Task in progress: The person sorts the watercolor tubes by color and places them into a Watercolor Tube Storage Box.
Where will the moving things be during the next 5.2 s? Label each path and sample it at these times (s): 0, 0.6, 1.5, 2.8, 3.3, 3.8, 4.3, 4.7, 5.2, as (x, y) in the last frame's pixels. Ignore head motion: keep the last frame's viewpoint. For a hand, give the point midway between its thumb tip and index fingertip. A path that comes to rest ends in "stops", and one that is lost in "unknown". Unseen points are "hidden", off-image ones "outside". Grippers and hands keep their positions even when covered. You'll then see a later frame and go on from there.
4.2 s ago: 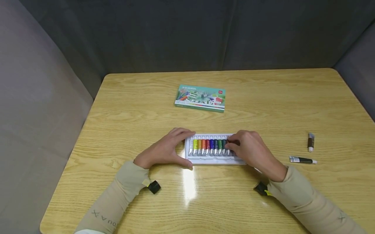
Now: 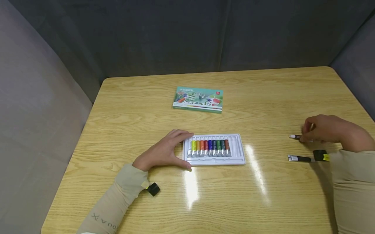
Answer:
dark brown paint tube: hidden (298, 136) (284, 126) (245, 136) (233, 140) (231, 144) stops

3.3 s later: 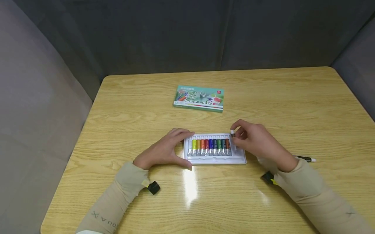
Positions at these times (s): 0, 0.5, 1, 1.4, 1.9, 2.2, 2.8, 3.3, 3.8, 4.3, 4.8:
black paint tube: (304, 159) (304, 159) (304, 159) (304, 159) (304, 159) (304, 159) (304, 159) (304, 159) (302, 159) (301, 158) (291, 147)
right hand: (237, 135) (234, 139) (233, 141) (234, 142) (234, 144) (235, 142) (243, 134) (263, 137) (289, 157) (293, 155) (284, 148)

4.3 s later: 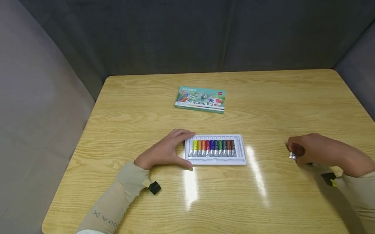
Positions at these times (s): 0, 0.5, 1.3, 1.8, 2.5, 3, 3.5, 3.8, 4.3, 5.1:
black paint tube: (302, 160) (291, 149) (275, 146) (270, 149) (245, 140) (237, 142) (238, 144) (237, 144) (237, 144) (239, 147)
right hand: (294, 157) (285, 150) (278, 148) (266, 148) (245, 139) (237, 140) (237, 142) (238, 142) (238, 144) (240, 147)

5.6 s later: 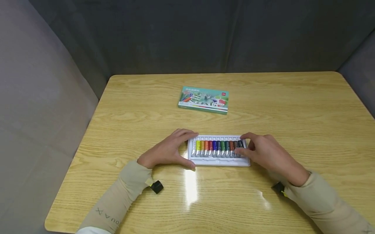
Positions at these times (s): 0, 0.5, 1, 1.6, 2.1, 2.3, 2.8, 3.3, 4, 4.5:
dark brown paint tube: (236, 146) (236, 146) (236, 146) (236, 146) (236, 146) (236, 146) (236, 146) (236, 150) (237, 149) (242, 149)
left hand: (202, 149) (202, 149) (203, 149) (202, 149) (202, 149) (202, 149) (202, 149) (202, 149) (203, 149) (202, 131)
right hand: (242, 144) (245, 146) (243, 147) (243, 145) (241, 144) (240, 142) (230, 146) (228, 150) (230, 150) (234, 150)

